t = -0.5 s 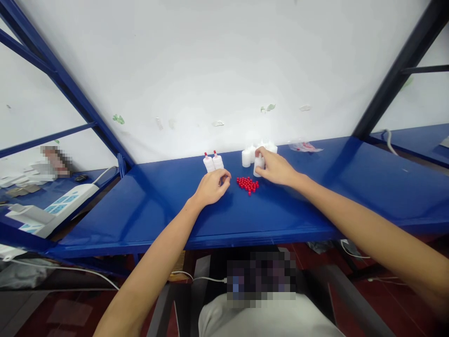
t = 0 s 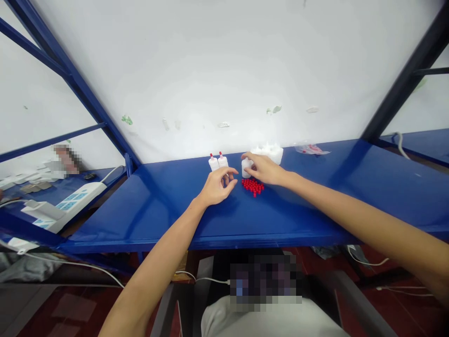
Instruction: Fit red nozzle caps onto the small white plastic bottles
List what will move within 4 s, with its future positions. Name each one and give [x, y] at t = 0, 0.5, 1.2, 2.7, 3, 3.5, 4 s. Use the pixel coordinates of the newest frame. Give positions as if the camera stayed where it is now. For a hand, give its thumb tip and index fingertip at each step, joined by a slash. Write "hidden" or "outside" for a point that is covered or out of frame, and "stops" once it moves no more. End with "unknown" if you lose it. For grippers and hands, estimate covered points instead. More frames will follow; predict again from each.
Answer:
small white plastic bottle: [246, 168] [228, 179] [227, 178] hidden hidden [220, 181] [220, 179]
small red nozzle cap: hidden hidden hidden hidden [232, 175] [237, 164] [226, 165]
white nozzle lid: hidden [226, 171] [227, 170] hidden hidden [235, 171] [224, 169]
left hand: [235, 179]/[237, 175] [230, 175]/[230, 170] [228, 177]/[232, 176] [235, 177]/[228, 191] [230, 172]/[231, 186] [221, 168]/[226, 184] [225, 169]/[227, 178]
right hand: [245, 170]/[239, 159] [257, 177]/[252, 177] [250, 180]/[244, 182] [233, 187]/[228, 183] [232, 181]/[232, 177] [240, 169]/[236, 168] [229, 173]/[224, 166]

